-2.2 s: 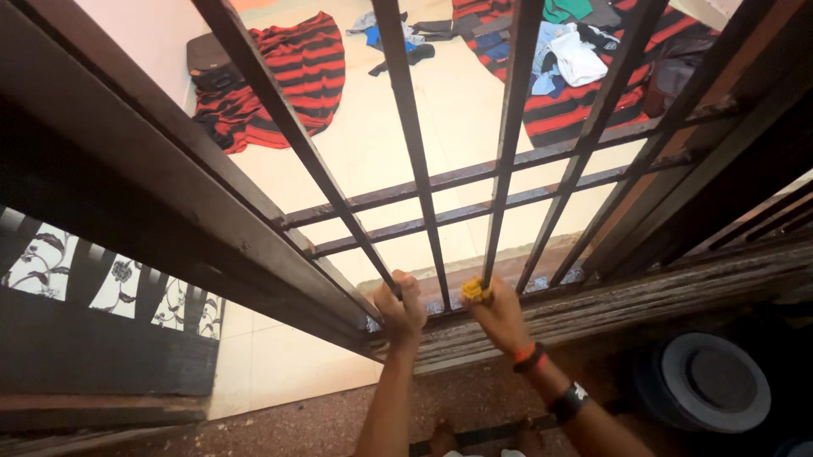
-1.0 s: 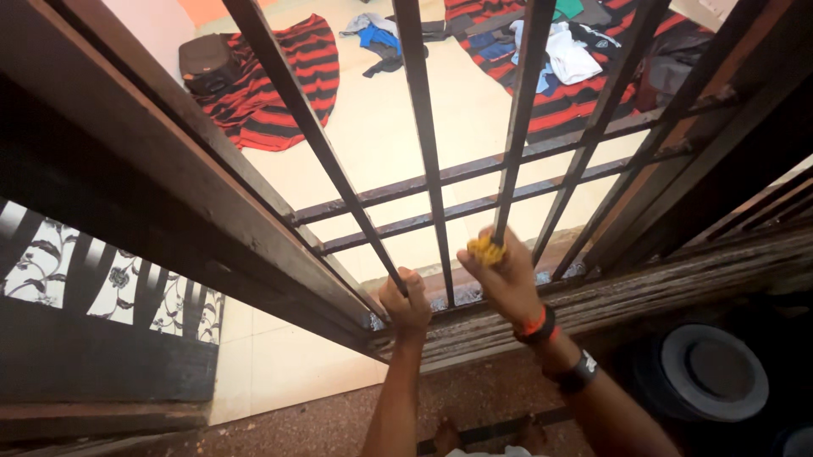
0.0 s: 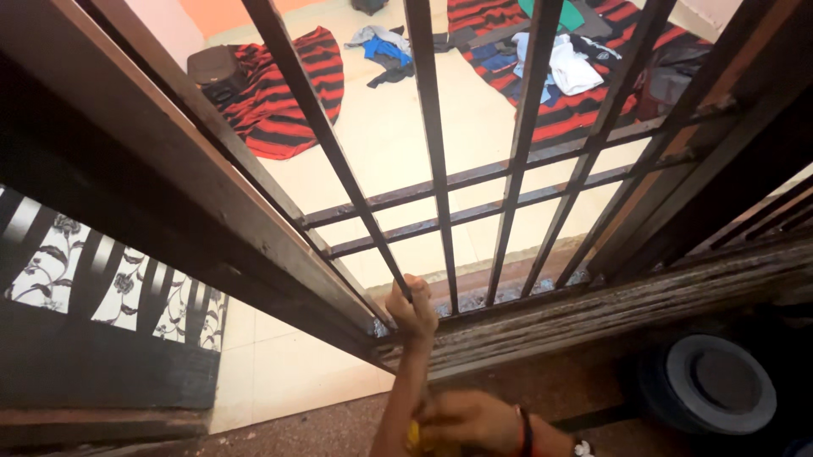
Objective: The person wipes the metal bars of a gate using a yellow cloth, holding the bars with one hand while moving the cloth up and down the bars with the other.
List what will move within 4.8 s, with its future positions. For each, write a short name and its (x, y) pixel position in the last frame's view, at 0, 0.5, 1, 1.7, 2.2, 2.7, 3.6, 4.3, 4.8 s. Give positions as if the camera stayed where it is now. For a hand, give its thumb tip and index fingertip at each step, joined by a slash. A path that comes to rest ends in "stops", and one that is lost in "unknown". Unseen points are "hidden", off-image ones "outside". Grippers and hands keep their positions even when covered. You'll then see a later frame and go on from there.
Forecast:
yellow cloth: (415, 437) (501, 295) (485, 281) (483, 287) (493, 257) (493, 260) (589, 245) (521, 269) (528, 257)
right hand: (439, 420)/(424, 418) (508, 300)/(513, 288) (475, 287)/(482, 271) (467, 288)/(481, 279) (502, 254)/(487, 242) (507, 264)/(504, 238) (599, 257)/(610, 236) (509, 273)/(520, 266) (508, 265)/(525, 251)

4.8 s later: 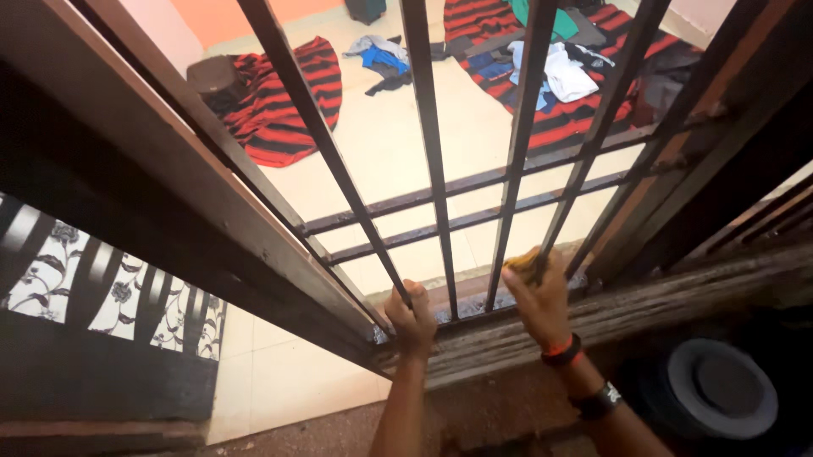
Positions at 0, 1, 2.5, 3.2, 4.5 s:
yellow cloth: (526, 264) (524, 268) (535, 256) (530, 258) (593, 241)
right hand: (506, 271)/(523, 258) (511, 274)/(524, 256) (525, 269)/(540, 236) (521, 266)/(534, 245) (632, 246)/(635, 228)

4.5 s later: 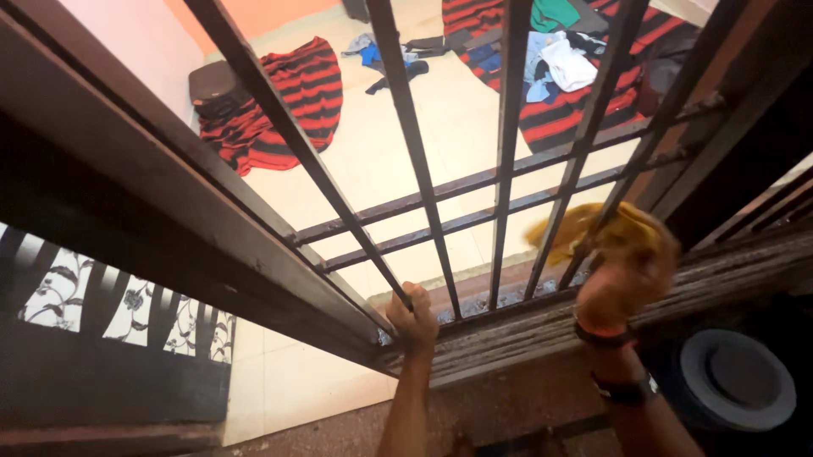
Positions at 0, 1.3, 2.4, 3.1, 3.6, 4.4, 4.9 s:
yellow cloth: (597, 235) (565, 289) (591, 241) (590, 233) (569, 271) (582, 245) (567, 270)
left hand: (417, 287)/(420, 303) (562, 305)/(564, 267) (471, 334)/(477, 330) (449, 274)/(452, 282) stops
right hand: (636, 238)/(639, 220) (576, 323)/(579, 278) (561, 241)/(582, 224) (558, 235)/(575, 231) (541, 261)/(561, 266) (549, 242)/(574, 251) (539, 260)/(559, 270)

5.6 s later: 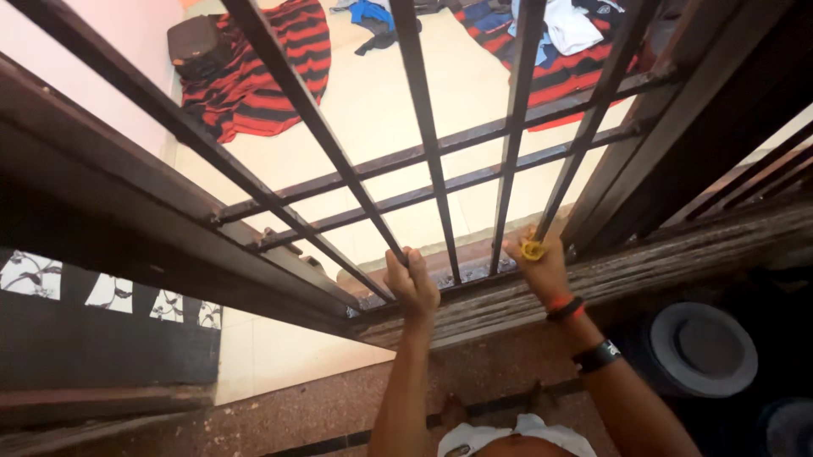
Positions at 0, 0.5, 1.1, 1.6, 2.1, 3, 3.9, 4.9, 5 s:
yellow cloth: (532, 248) (558, 195) (571, 176) (534, 251) (544, 226) (532, 245) (605, 244) (618, 151) (613, 160)
right hand: (506, 237)/(526, 247) (514, 187)/(536, 202) (540, 193)/(556, 176) (533, 243)/(526, 236) (545, 223)/(529, 227) (536, 237)/(523, 240) (617, 248)/(632, 225) (602, 148)/(629, 129) (597, 156)/(603, 147)

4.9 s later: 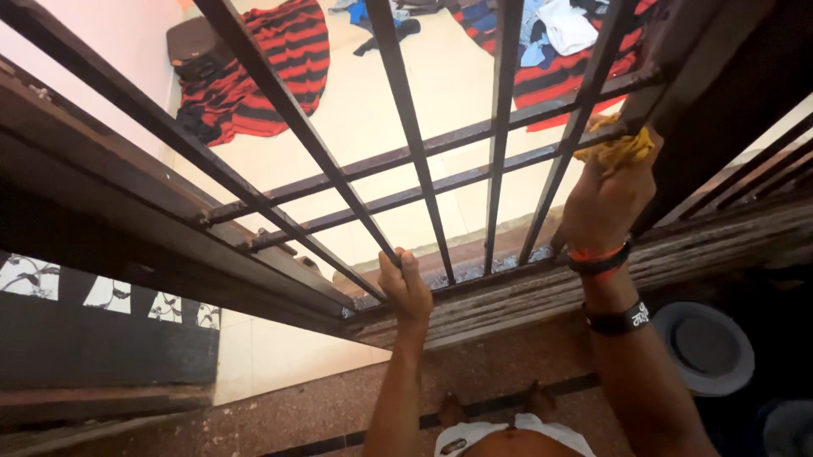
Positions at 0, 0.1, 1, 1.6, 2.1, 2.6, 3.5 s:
yellow cloth: (617, 149) (613, 157) (561, 238) (558, 241) (560, 239) (570, 266) (542, 269)
right hand: (601, 146)/(627, 125) (596, 154)/(602, 145) (556, 231)/(568, 228) (550, 233)/(550, 230) (552, 235)/(554, 232) (566, 266)/(578, 255) (544, 284)/(539, 266)

